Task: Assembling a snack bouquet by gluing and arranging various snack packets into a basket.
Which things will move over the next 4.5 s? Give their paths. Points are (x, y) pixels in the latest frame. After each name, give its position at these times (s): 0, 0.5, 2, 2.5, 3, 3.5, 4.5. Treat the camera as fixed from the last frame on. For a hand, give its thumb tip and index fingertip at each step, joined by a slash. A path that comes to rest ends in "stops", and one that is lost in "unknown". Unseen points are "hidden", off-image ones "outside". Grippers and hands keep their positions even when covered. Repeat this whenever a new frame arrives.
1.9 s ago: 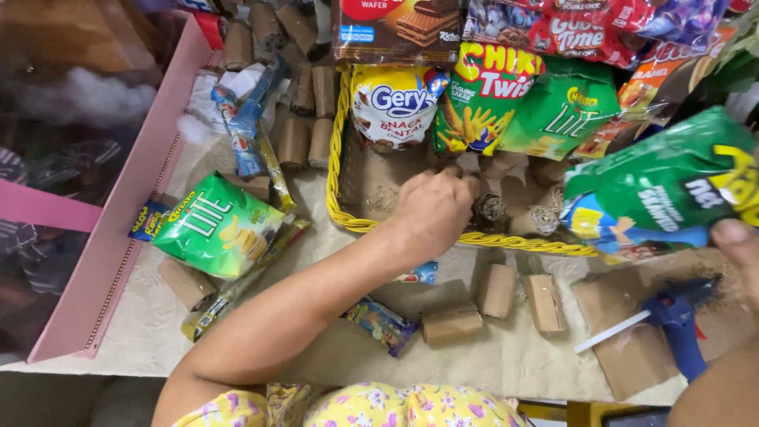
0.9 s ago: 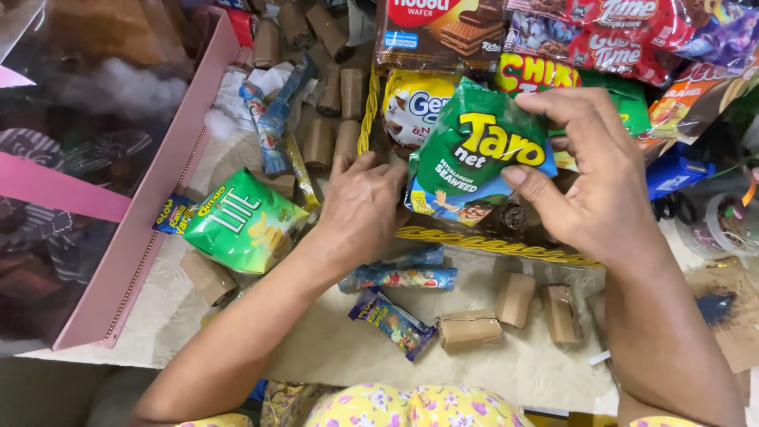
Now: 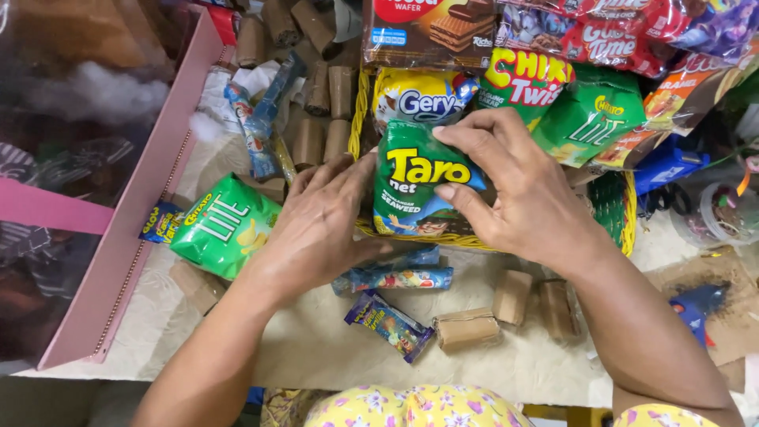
green and blue Taro snack bag: (427, 180) (551, 163) (549, 186) (550, 183) (552, 183) (557, 181) (564, 187)
green Chitato Lite chip bag: (225, 228) (225, 228) (225, 228) (225, 228) (225, 228) (225, 228) (264, 235)
rolled cardboard tube: (558, 230) (558, 230) hidden hidden (615, 227) (499, 284) (476, 293)
rolled cardboard tube: hidden hidden hidden hidden hidden (515, 258) (501, 272)
left hand: (393, 253)/(373, 151) (432, 217)/(422, 178) (514, 231)/(483, 165) (517, 228)/(488, 173) (518, 225)/(488, 182) (520, 230)/(486, 172) (267, 294)/(219, 197)
right hand: (444, 187)/(440, 133) (589, 174)/(611, 109) (640, 221)/(629, 191) (560, 234)/(577, 223) (636, 234)/(638, 204) (516, 299)/(507, 268) (524, 315)/(516, 270)

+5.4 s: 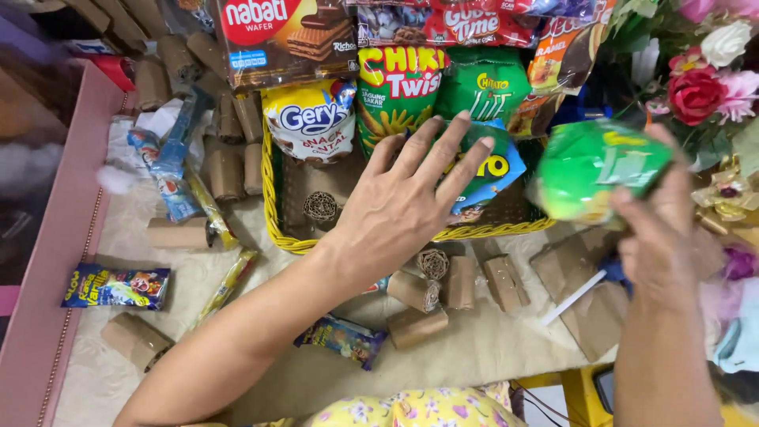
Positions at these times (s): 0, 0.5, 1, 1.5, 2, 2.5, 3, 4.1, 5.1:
green and blue Taro snack bag: (489, 170) (473, 165) (473, 167) (471, 164) (470, 164) (469, 168) (468, 169) (343, 166) (195, 264)
green Chitato Lite chip bag: (599, 172) (548, 163) (542, 166) (544, 165) (545, 164) (545, 164) (548, 163) (530, 246) (348, 306)
left hand: (453, 208)/(486, 142) (442, 193)/(466, 139) (446, 212)/(468, 140) (447, 208)/(466, 137) (446, 207)/(461, 133) (452, 222)/(455, 127) (453, 210)/(446, 126) (357, 226)/(293, 106) (186, 280)/(143, 224)
right hand: (613, 191)/(657, 129) (556, 179)/(580, 120) (549, 183)/(574, 124) (549, 182)/(574, 122) (550, 182)/(575, 123) (551, 184)/(576, 125) (554, 185)/(580, 124) (560, 278)/(567, 192) (357, 325)/(378, 240)

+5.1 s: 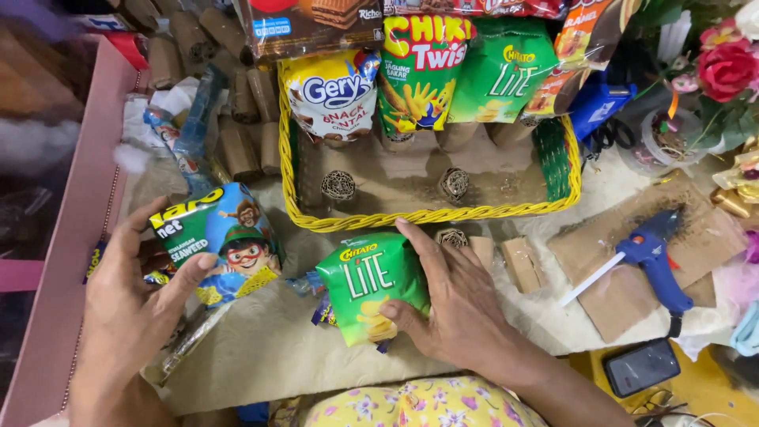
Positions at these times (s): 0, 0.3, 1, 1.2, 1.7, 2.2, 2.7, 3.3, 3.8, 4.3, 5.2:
green and blue Taro snack bag: (216, 243) (200, 251) (496, 138) (502, 139) (500, 145) (503, 138) (504, 133) (368, 122) (191, 208) (219, 184) (219, 184)
green Chitato Lite chip bag: (372, 285) (374, 287) (575, 143) (574, 145) (567, 145) (568, 145) (574, 142) (578, 207) (391, 291) (390, 284) (390, 284)
blue hot glue gun: (650, 249) (650, 249) (650, 249) (650, 249) (650, 249) (650, 249) (650, 249) (650, 249) (650, 249) (650, 249) (662, 226)
left hand: (209, 259)/(165, 203) (190, 270)/(133, 217) (477, 167)/(459, 104) (482, 170)/(467, 111) (481, 177)/(473, 125) (489, 176)/(477, 122) (491, 172)/(476, 116) (363, 196)/(296, 94) (163, 215)/(119, 178) (219, 168)/(193, 109) (427, 179)/(450, 174)
right hand: (383, 302)/(402, 218) (388, 307)/(413, 217) (584, 163)/(623, 105) (582, 163)/(617, 105) (572, 165)/(609, 107) (572, 166)/(609, 108) (575, 170)/(612, 110) (623, 235)/(630, 149) (415, 314)/(424, 229) (648, 279)/(687, 268) (654, 253)/(662, 234)

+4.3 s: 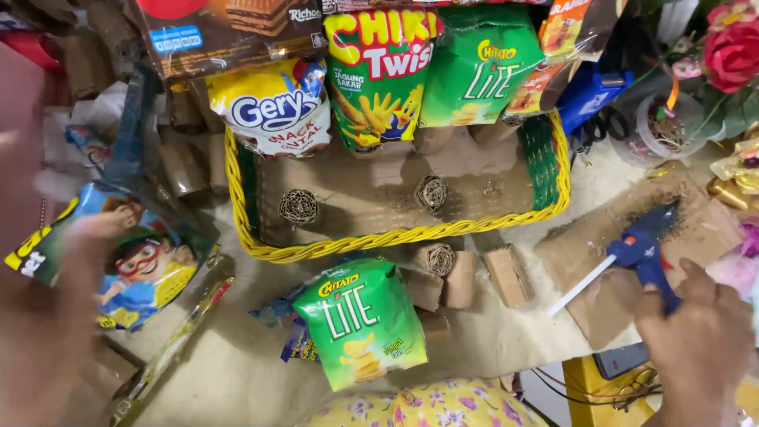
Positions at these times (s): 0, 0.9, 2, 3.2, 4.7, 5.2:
blue hot glue gun: (642, 247) (661, 230) (508, 189) (491, 197) (576, 199) (725, 235)
rolled cardboard tube: (432, 193) (434, 188) (415, 177) (409, 175) (430, 168) (438, 171)
left hand: (143, 208)/(91, 145) (404, 186)/(430, 180) (389, 178)/(402, 180) (382, 181)/(395, 179) (418, 189)/(424, 176) (409, 196)/(428, 192)
right hand: (643, 282)/(685, 269) (653, 262)/(661, 239) (514, 215)/(523, 206) (499, 221)/(514, 209) (572, 237)/(574, 222) (714, 270)/(710, 290)

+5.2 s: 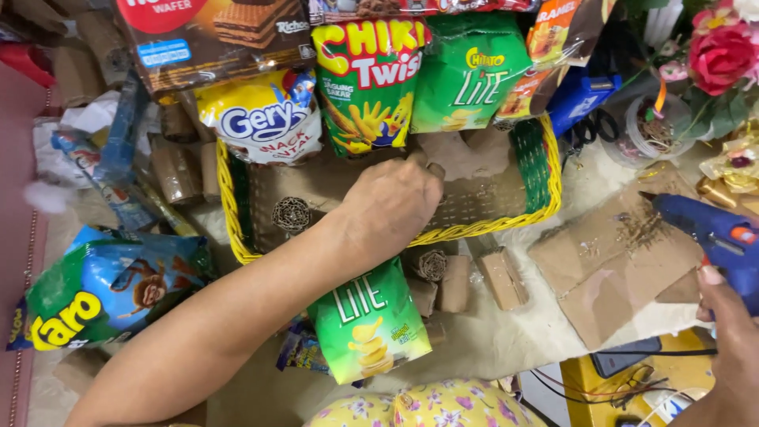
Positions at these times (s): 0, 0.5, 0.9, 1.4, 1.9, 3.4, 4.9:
green Chitato Lite chip bag: (370, 320) (370, 320) (370, 320) (370, 320) (395, 320) (314, 283) (392, 333)
blue hot glue gun: (717, 234) (680, 250) (643, 247) (651, 260) stops
rolled cardboard tube: (421, 295) (421, 295) (421, 295) (421, 295) (421, 295) (415, 290) (491, 171)
rolled cardboard tube: (433, 176) (434, 179) (433, 196) stops
left hand: (405, 201)/(423, 196) (403, 204)/(420, 196) (405, 201)/(420, 201) (400, 194)/(417, 192) (396, 345)/(376, 264) (328, 336)/(282, 213) (424, 321)/(412, 216)
right hand: (707, 269)/(704, 289) (661, 280)/(698, 277) (645, 278)/(682, 273) (615, 272)/(632, 254) (500, 280)/(497, 253) (413, 317)/(442, 281) (489, 180)/(495, 148)

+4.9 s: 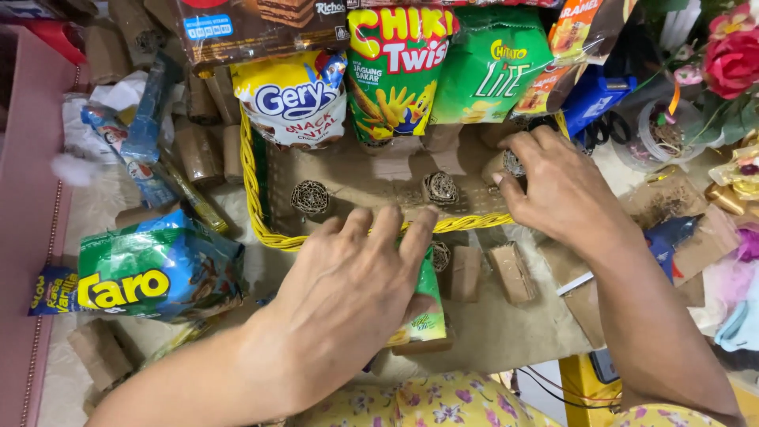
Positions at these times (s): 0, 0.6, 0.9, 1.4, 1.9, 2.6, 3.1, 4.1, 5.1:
green Chitato Lite chip bag: (420, 302) (420, 302) (420, 302) (419, 305) (493, 174) (478, 145) (479, 149) (520, 140) (512, 105)
rolled cardboard tube: (504, 167) (507, 170) (509, 166) (521, 165) (521, 165) hidden hidden hidden hidden
left hand: (433, 310)/(428, 206) (447, 252)/(439, 177) (431, 271)/(419, 183) (388, 339)/(408, 251) (453, 229)/(473, 117) (463, 216)/(472, 126) (453, 203)/(464, 126) (473, 181)/(450, 111) (448, 144)/(424, 99)
right hand: (500, 178)/(507, 147) (502, 177)/(502, 145) (498, 183)/(505, 132) (534, 231)/(535, 193) (581, 252)/(583, 218) (504, 216)/(520, 165) (504, 220)/(522, 167) (638, 97)/(650, 76) (639, 76)/(633, 95)

